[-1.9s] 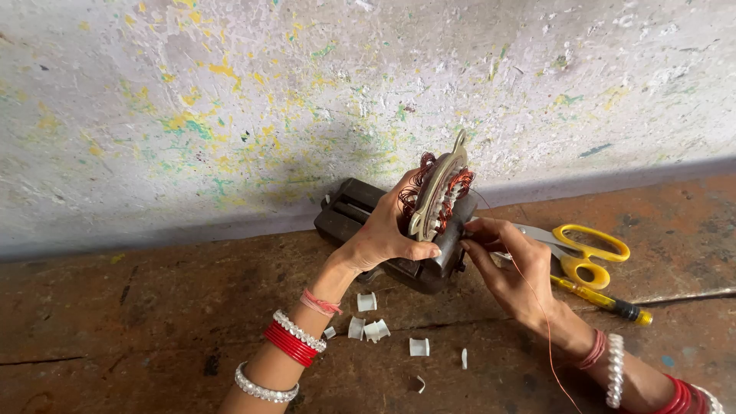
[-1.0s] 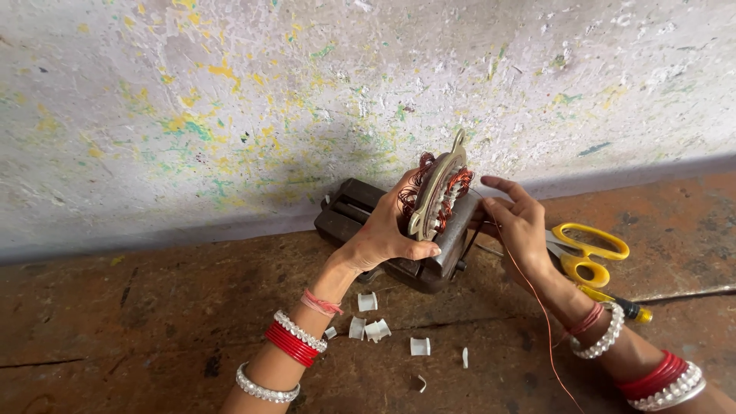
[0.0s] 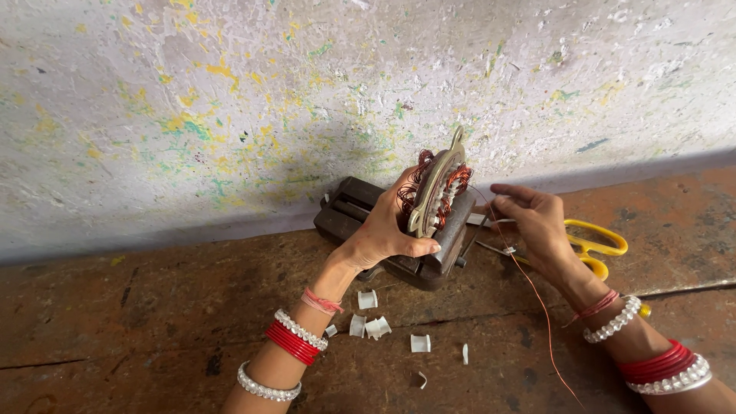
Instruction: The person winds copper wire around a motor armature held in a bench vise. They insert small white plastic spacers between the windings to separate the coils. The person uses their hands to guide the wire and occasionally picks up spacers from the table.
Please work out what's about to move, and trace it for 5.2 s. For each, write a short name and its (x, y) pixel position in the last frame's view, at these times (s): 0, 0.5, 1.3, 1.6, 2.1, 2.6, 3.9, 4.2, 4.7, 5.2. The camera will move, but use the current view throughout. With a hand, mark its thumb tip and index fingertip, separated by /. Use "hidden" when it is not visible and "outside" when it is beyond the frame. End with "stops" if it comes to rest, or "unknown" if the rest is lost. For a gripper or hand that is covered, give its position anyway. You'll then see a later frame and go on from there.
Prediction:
thin dark metal rod: (474, 238) (480, 251) (452, 290) (444, 293) (446, 291) (453, 268) hidden hidden hidden (453, 268)
white plastic spacer: (420, 343) (420, 343) (420, 343) (420, 343) (417, 342) (394, 362) stops
right hand: (501, 200)/(493, 188) (508, 236)/(509, 235) (449, 350)/(428, 334) (447, 357)/(430, 341) (450, 350)/(430, 334) (441, 332)/(438, 309) (442, 281)/(476, 188) (447, 264)/(472, 187) (444, 280)/(466, 226) (452, 295)/(452, 284)

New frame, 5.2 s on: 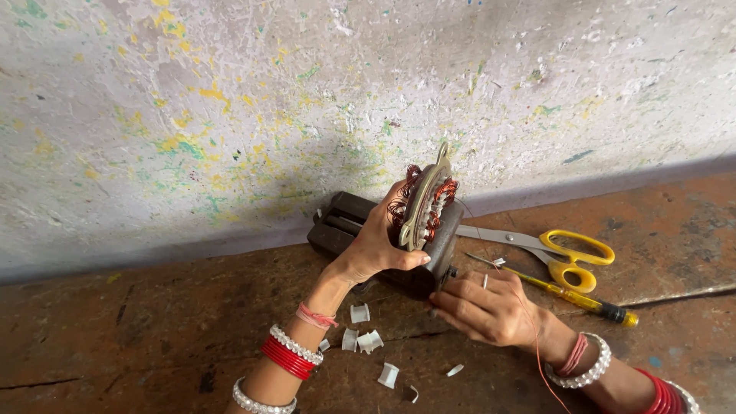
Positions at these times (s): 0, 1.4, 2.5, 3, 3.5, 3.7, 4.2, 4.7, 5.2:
thin dark metal rod: (445, 281) hidden (454, 257) (451, 258) (497, 221) (501, 241) (514, 296) stops
loose copper wire strand: (535, 328) (535, 328) (535, 328) (535, 328) (535, 328) (535, 328) (536, 315) (531, 348) (568, 329)
left hand: (426, 263)/(421, 178) (425, 264)/(421, 180) (425, 262)/(422, 179) (428, 266)/(422, 180) (427, 265)/(423, 181) (426, 266)/(425, 183) (419, 278)/(422, 182) (407, 218)/(409, 205) (409, 226)/(412, 213)
right hand: (444, 307)/(444, 297) (445, 279)/(472, 190) (461, 241)/(464, 203) (456, 250)/(461, 241) (521, 201)/(511, 200) (485, 231)/(481, 220) (493, 223)/(483, 216) (463, 243)/(453, 231) (465, 246)/(445, 225)

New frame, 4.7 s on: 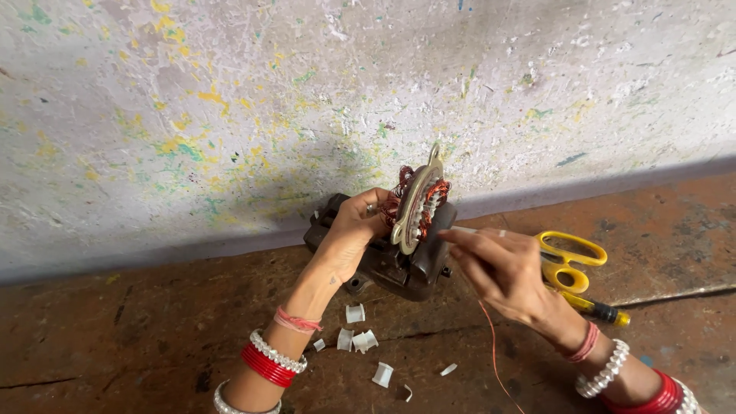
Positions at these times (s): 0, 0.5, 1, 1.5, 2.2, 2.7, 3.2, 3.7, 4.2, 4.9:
loose copper wire strand: (491, 325) (507, 324) (504, 324) (498, 325) (515, 323) (503, 347) (536, 340) (549, 357) (519, 267) (527, 224)
left hand: (402, 220)/(405, 208) (405, 229)/(408, 216) (404, 227)/(408, 215) (404, 228)/(410, 216) (404, 238)/(408, 227) (406, 235)/(411, 224) (403, 307)/(377, 288) (460, 284)/(495, 244) (453, 278)/(473, 249) (474, 330)/(467, 234)
right hand: (457, 245)/(447, 233) (459, 247)/(439, 227) (446, 241)/(437, 223) (442, 243)/(434, 231) (438, 240)/(438, 228) (435, 246)/(439, 227) (490, 227)/(483, 197) (488, 248)/(465, 217) (526, 310)/(514, 303) (537, 198)/(517, 210)

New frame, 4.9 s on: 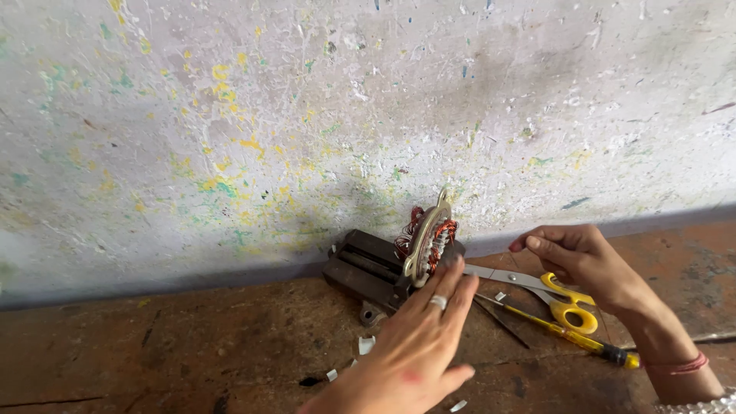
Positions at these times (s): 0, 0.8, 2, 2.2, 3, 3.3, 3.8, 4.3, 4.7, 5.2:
loose copper wire strand: (513, 270) (461, 306) (495, 331) (495, 339) (488, 342) (486, 348) (489, 353) (487, 355) (492, 356) (497, 349)
left hand: (472, 368)/(464, 276) (406, 254)/(411, 256) (416, 265)/(424, 255) (388, 263)/(431, 239) (403, 250)/(399, 247) (389, 253)/(391, 253) (409, 231)/(407, 237) (400, 255)/(410, 243) (403, 242)/(401, 242) (412, 234)/(417, 231)
right hand: (533, 242)/(516, 252) (439, 242)/(440, 252) (447, 291)/(447, 279) (448, 292)/(449, 279) (448, 287)/(448, 274) (448, 286)/(448, 275) (449, 286)/(443, 271) (452, 290)/(439, 268) stops

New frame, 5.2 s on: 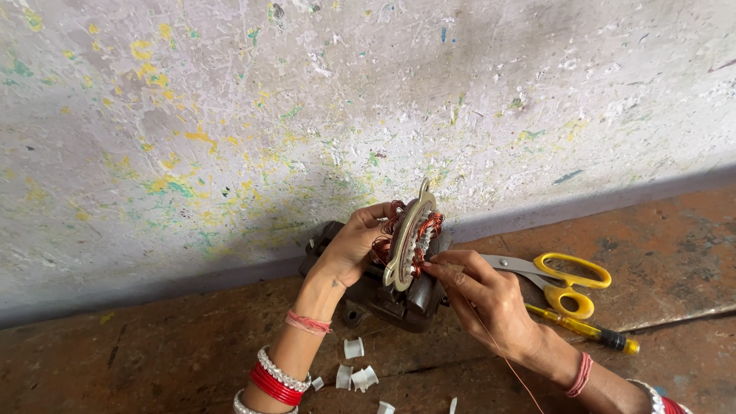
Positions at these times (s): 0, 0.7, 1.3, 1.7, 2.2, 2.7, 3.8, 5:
loose copper wire strand: (499, 350) (511, 363) (525, 366) (526, 375) (528, 377) (545, 376) hidden hidden
left hand: (400, 225)/(406, 221) (415, 246)/(420, 230) (407, 242)/(410, 231) (400, 245)/(398, 238) (390, 240)/(397, 232) (399, 243)/(401, 237) (405, 240)/(409, 236) (397, 245)/(405, 239)
right hand: (449, 285)/(430, 263) (451, 278)/(446, 251) (475, 261)/(460, 254) (472, 261)/(460, 250) (464, 270)/(438, 246) (478, 273)/(458, 257) (450, 275)/(437, 240) (471, 280)/(441, 240)

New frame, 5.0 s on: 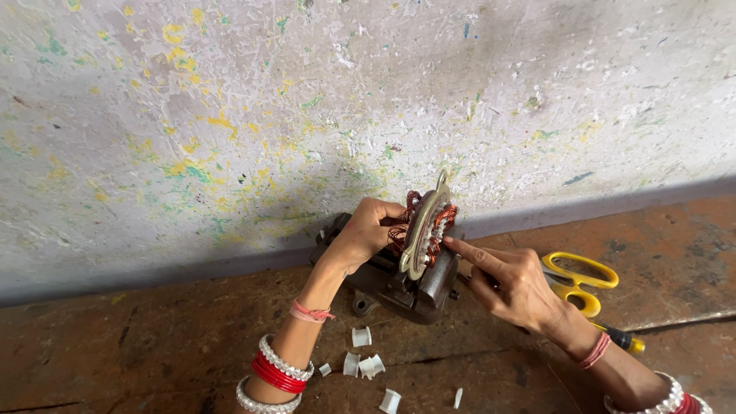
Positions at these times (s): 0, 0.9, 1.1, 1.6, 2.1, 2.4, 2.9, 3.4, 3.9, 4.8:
loose copper wire strand: hidden (546, 386) (546, 392) (527, 382) (519, 371) (519, 372) (536, 374) (542, 373) (539, 376) (541, 379)
left hand: (412, 238)/(420, 232) (416, 238)/(424, 235) (417, 246)/(416, 244) (410, 241)/(415, 238) (414, 247)/(418, 236) (411, 247)/(415, 234) (419, 251)/(423, 233) (414, 244)/(420, 233) (411, 249)/(420, 236) (414, 253)/(416, 242)
right hand: (483, 275)/(455, 234) (448, 258)/(449, 246) (449, 259)/(453, 245) (457, 264)/(444, 254) (457, 261)/(443, 250) (460, 262)/(442, 252) (481, 254)/(452, 238) (482, 257)/(451, 238) (475, 257)/(450, 250) (469, 264)/(443, 247)

